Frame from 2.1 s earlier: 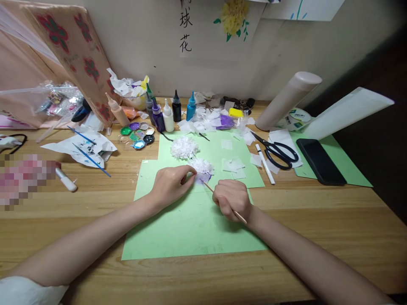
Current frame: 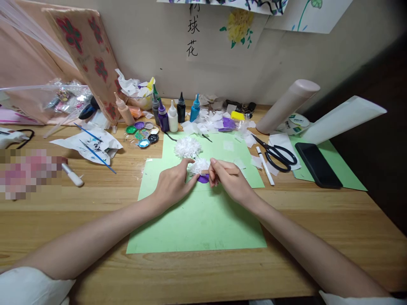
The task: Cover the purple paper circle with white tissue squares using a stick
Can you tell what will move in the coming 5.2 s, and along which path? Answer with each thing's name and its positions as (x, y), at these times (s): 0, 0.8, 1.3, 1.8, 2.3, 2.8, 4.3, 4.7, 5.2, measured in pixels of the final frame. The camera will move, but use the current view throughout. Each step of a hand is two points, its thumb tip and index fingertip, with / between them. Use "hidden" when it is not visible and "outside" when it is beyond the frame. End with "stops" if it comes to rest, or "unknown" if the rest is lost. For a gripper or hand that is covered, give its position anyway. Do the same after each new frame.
wooden craft stick: (213, 174) (213, 174) (215, 167) (257, 165) (257, 160) (215, 175) (223, 183) stops
white tissue square: hidden hidden hidden (234, 165) (240, 163) (200, 178) stops
left hand: (197, 175)/(192, 163) (195, 173)/(191, 166) (196, 172)/(191, 167) (195, 172)/(190, 166) (191, 172)/(189, 166) (197, 184)/(195, 181) (193, 177)/(190, 175) stops
right hand: (210, 159)/(212, 180) (211, 162)/(217, 183) (203, 150)/(214, 172) (242, 166)/(245, 163) (248, 160)/(248, 159) (207, 180)/(207, 179) (220, 171)/(218, 192) (223, 175)/(221, 194) (220, 174)/(217, 193)

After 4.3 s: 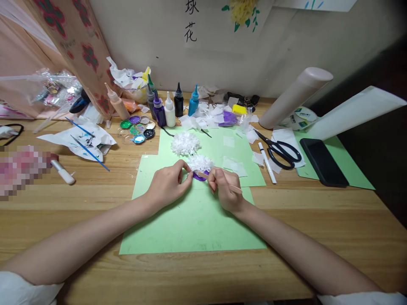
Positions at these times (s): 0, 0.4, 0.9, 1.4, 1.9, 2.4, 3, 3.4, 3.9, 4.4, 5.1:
wooden craft stick: (222, 182) (222, 185) (222, 184) (227, 180) (254, 158) (258, 161) (257, 171) (236, 175) (209, 170) (210, 166) (218, 189)
white tissue square: (230, 164) (230, 164) (230, 164) (230, 164) (231, 163) (234, 163) (229, 171) (212, 182) (195, 176) stops
right hand: (218, 169)/(216, 191) (222, 173)/(219, 194) (219, 172)/(216, 192) (224, 164)/(221, 189) (239, 163)/(245, 160) (244, 161)/(251, 162) (239, 172)/(249, 173) (222, 180)/(230, 182) (201, 174)/(203, 175) (208, 175)/(208, 179) (216, 182)/(215, 198)

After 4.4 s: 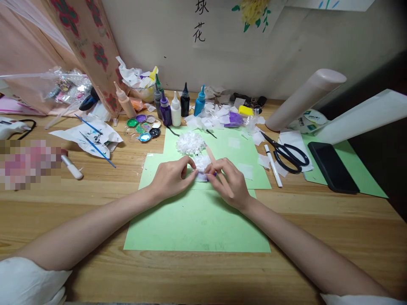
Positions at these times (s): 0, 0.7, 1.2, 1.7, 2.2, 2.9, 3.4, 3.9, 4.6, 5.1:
wooden craft stick: (216, 167) (223, 190) (224, 182) (225, 182) (263, 160) (225, 177) (214, 171) (230, 195) (223, 180) (225, 186)
white tissue square: (245, 171) (245, 171) (245, 171) (245, 171) (247, 166) (207, 185) (200, 175) stops
right hand: (213, 176)/(213, 180) (221, 183)/(219, 199) (224, 170)/(220, 191) (223, 169)/(219, 191) (247, 161)/(253, 164) (214, 183)/(221, 182) (204, 174)/(209, 177) (230, 188)/(227, 202) (218, 170)/(220, 191) (224, 176)/(223, 196)

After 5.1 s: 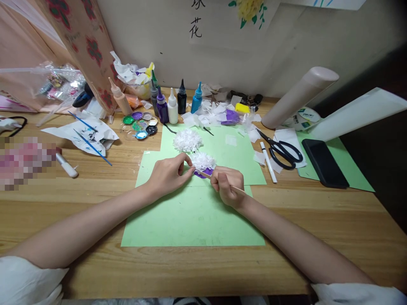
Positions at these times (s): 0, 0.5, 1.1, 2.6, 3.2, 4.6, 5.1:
wooden craft stick: (221, 182) (220, 181) (257, 164) (218, 176) (221, 172) (225, 176) (225, 176)
white tissue square: hidden hidden hidden (201, 174) (202, 178) (204, 186) (205, 185)
left hand: (193, 168)/(188, 166) (193, 168)/(188, 167) (192, 168)/(187, 167) (195, 179)/(196, 177) (199, 182)/(197, 176) (194, 175)/(196, 173) (191, 173)/(194, 173)
right hand: (220, 172)/(219, 192) (216, 170)/(217, 190) (250, 156)/(247, 173) (207, 180)/(207, 180) (208, 175)/(212, 174) (211, 183)/(218, 182) (211, 183)/(218, 183)

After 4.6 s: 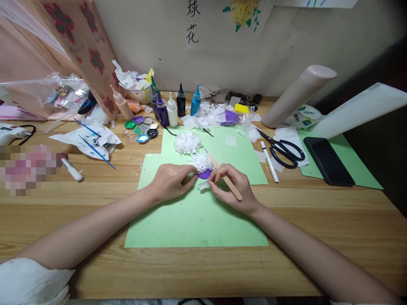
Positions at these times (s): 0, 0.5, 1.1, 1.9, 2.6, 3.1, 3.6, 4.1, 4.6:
wooden craft stick: (225, 176) (225, 177) (221, 176) (212, 168) (222, 190) (220, 188) (217, 185) (224, 190) (221, 184)
white tissue square: (204, 187) (205, 186) (202, 183) (198, 173) (198, 177) (198, 175) (198, 172) stops
right hand: (212, 184)/(218, 182) (211, 183)/(218, 183) (210, 182)/(214, 181) (202, 171)/(206, 173) (219, 181)/(221, 199) (219, 179)/(218, 197) (214, 175)/(215, 193) (223, 180)/(222, 200) (218, 171)/(218, 192)

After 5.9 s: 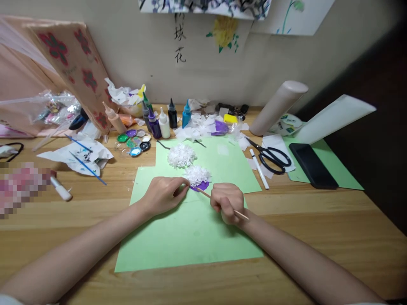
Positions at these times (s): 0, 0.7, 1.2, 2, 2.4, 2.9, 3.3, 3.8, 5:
wooden craft stick: (223, 203) (230, 167) (233, 151) (223, 177) (219, 181) (225, 184) (227, 199) (223, 192) (225, 197)
white tissue square: (223, 150) (223, 150) (223, 149) (208, 187) (204, 189) (203, 188) (198, 182) (198, 181) hidden
left hand: (186, 187)/(187, 186) (181, 182)/(174, 192) (171, 166)/(160, 183) (191, 190)/(194, 180) (200, 190)/(200, 186) (193, 187)/(192, 188) (193, 185)/(191, 186) (196, 192)/(189, 201) (197, 194)/(190, 201)
right hand: (221, 197)/(220, 214) (229, 155)/(225, 157) (226, 155)/(227, 152) (211, 183)/(216, 180) (209, 187)/(213, 185) (223, 183)/(216, 188) (226, 200)/(218, 207) (219, 186)/(217, 197) (222, 192)/(220, 204)

